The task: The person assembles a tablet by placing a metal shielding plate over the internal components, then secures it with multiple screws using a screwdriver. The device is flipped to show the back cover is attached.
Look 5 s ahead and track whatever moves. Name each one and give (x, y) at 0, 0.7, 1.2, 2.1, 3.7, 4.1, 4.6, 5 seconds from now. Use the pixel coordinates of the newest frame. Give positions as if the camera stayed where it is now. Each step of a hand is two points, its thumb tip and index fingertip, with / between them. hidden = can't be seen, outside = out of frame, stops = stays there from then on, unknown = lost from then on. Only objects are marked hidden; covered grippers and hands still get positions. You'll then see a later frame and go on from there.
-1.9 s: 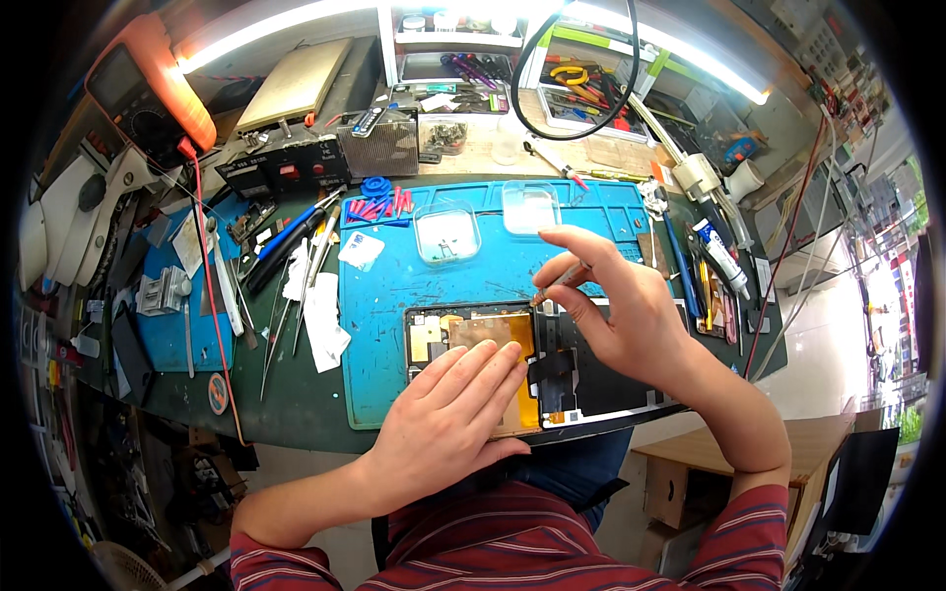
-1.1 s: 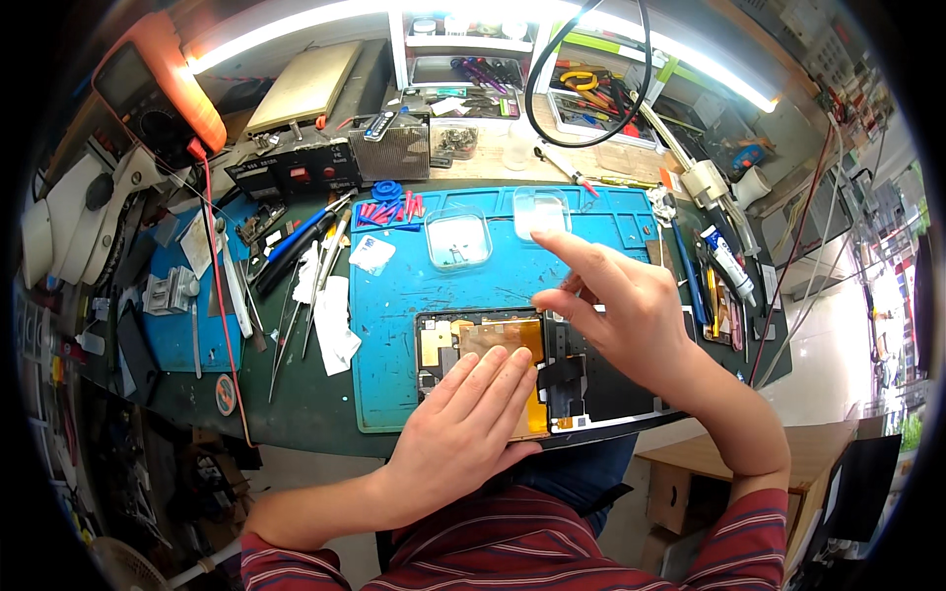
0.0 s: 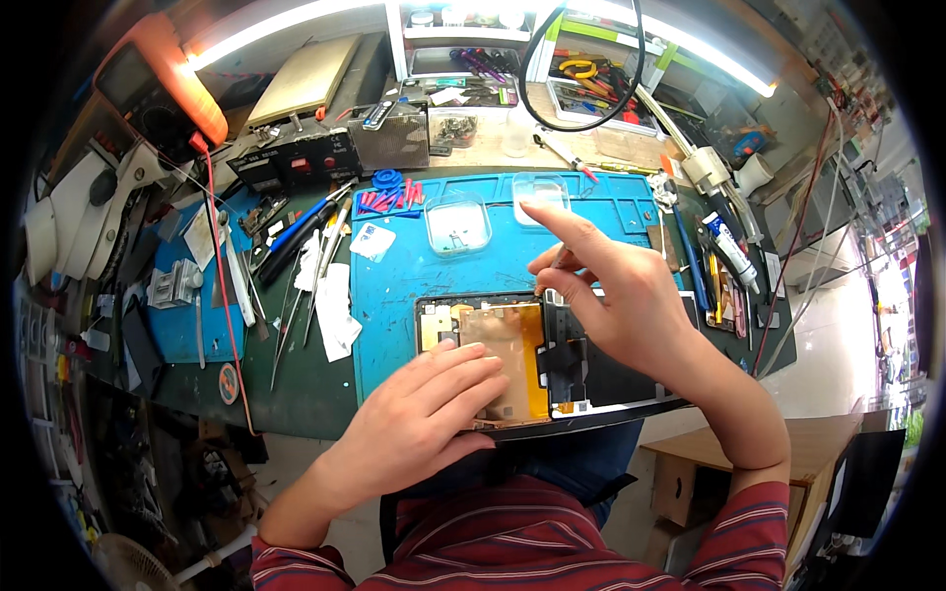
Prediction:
small precision screwdriver: (556, 266) (510, 194) (486, 204) (507, 185) (493, 402) (515, 422) hidden hidden
left hand: (484, 445)/(507, 378) (454, 441)/(464, 405) (422, 382)/(421, 356) (451, 231)/(451, 222) (467, 422)/(472, 387) (477, 437)/(504, 416) (471, 433)/(493, 418) (471, 432)/(485, 400)
right hand: (550, 274)/(527, 201) (510, 192)/(510, 146) (483, 201)/(483, 157) (511, 176)/(513, 131) (514, 391)/(485, 324) (524, 423)/(488, 375) (533, 445)/(478, 404) (522, 442)/(482, 392)

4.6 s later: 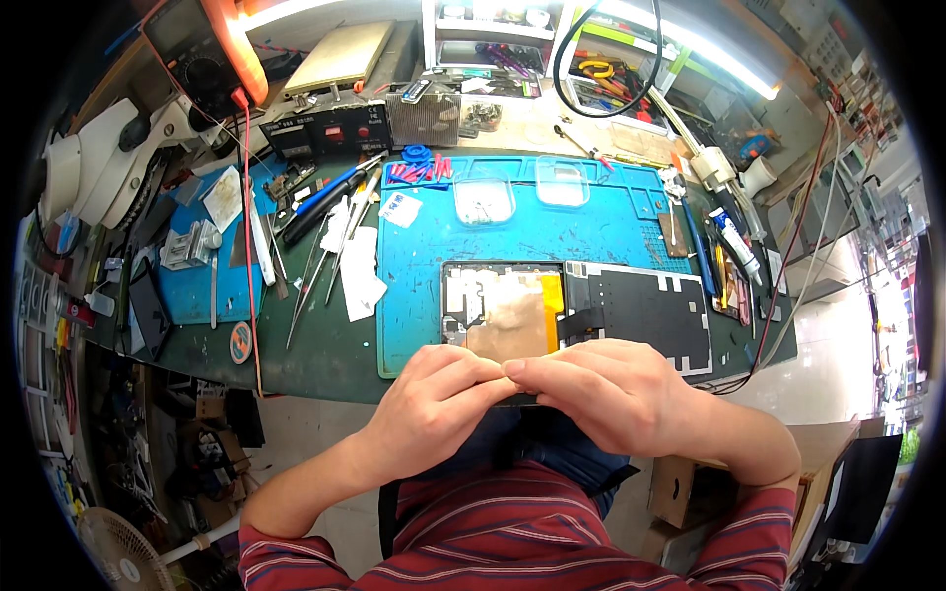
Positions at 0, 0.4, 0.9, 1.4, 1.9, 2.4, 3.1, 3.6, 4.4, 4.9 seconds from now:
black tablet display panel: (637, 315) (637, 315) (637, 315) (637, 315) (637, 315) (637, 315) (637, 315) (637, 315) (688, 295) (583, 291)
left hand: (487, 400)/(512, 384) (487, 401)/(504, 366) (490, 403)/(505, 366) (490, 402)/(501, 367) (491, 402)/(504, 366) (488, 400)/(500, 368) (481, 397)/(492, 370) (490, 400)/(501, 365) (566, 394)/(570, 338) (450, 167)/(557, 220)
right hand: (555, 404)/(508, 352) (544, 401)/(512, 339) (540, 413)/(512, 338) (524, 409)/(503, 344) (539, 405)/(510, 339) (532, 409)/(505, 345) (526, 408)/(499, 344) (727, 260)/(736, 244) (753, 314)/(744, 286) (562, 449)/(582, 311)

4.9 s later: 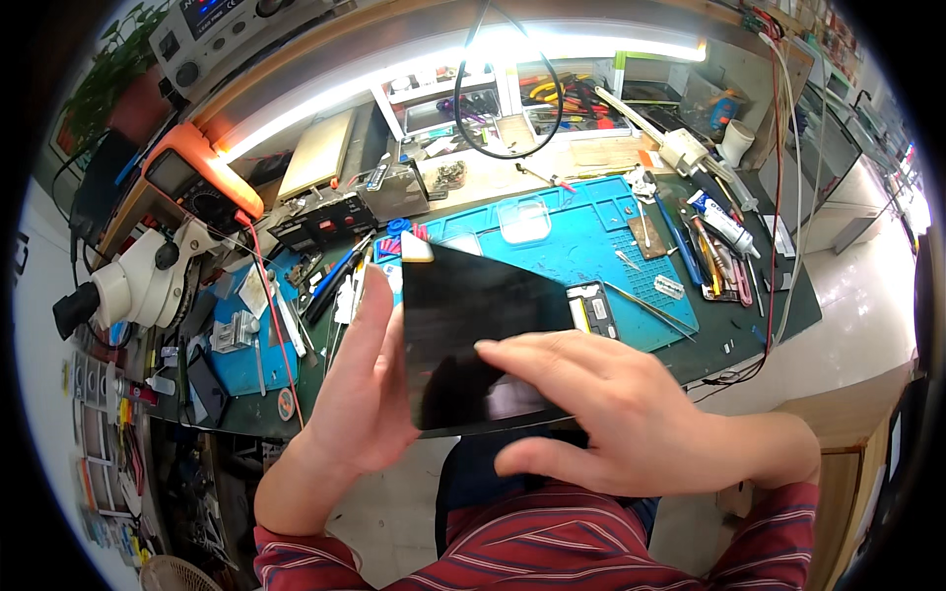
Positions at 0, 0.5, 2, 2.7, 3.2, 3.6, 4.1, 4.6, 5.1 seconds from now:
black tablet display panel: (480, 334) (505, 354) (606, 368) (606, 368) (606, 368) (550, 342) (537, 348) (509, 361) (491, 365)
white multi-head charging cable: hidden hidden (643, 368) (746, 467) (745, 420) (668, 326) (644, 370) (631, 369) (616, 370)
left hand: (368, 265)/(478, 273) (401, 364)/(421, 330) (339, 367)/(344, 337) (375, 358)/(378, 329) (458, 400)/(434, 310) (587, 404)/(615, 370) (554, 414)/(583, 370) (554, 479)/(575, 434) (377, 374)/(358, 334)
right hand: (501, 462)/(494, 348) (726, 301)/(726, 273) (641, 376)/(643, 376) (760, 511)/(759, 506) (746, 421)/(752, 396) (664, 333)/(660, 322) (644, 383)/(639, 359) (643, 373)/(650, 370) (628, 368)/(638, 366)

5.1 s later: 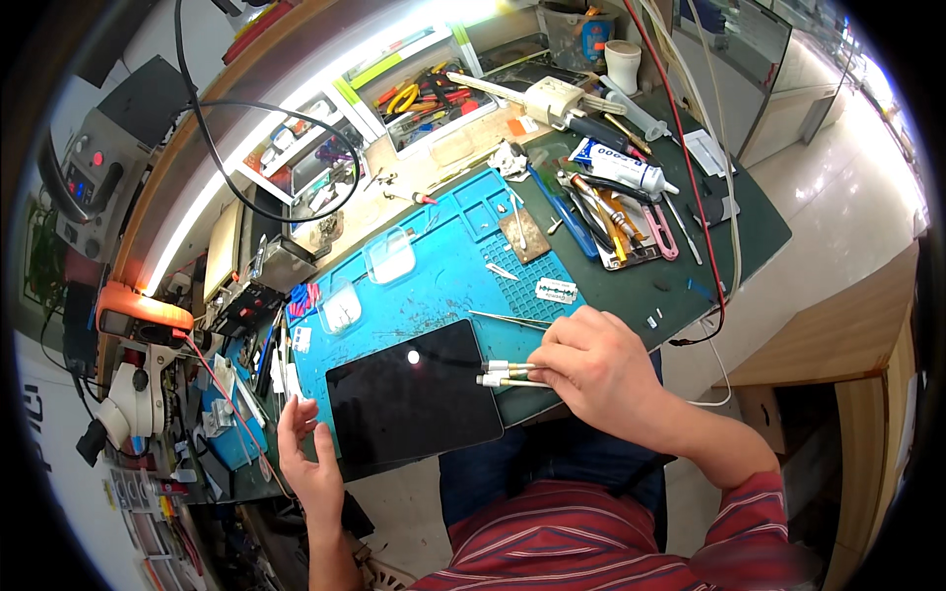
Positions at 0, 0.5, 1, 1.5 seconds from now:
white multi-head charging cable: (529, 375) (520, 369) (565, 366) (565, 366)
left hand: (318, 426)/(291, 396) (326, 415)/(304, 387) (315, 400)/(302, 379) (315, 393)/(302, 367)
right hand: (537, 373)/(547, 369) (523, 369)/(527, 364) (535, 325)/(538, 301) (574, 264)/(576, 257)

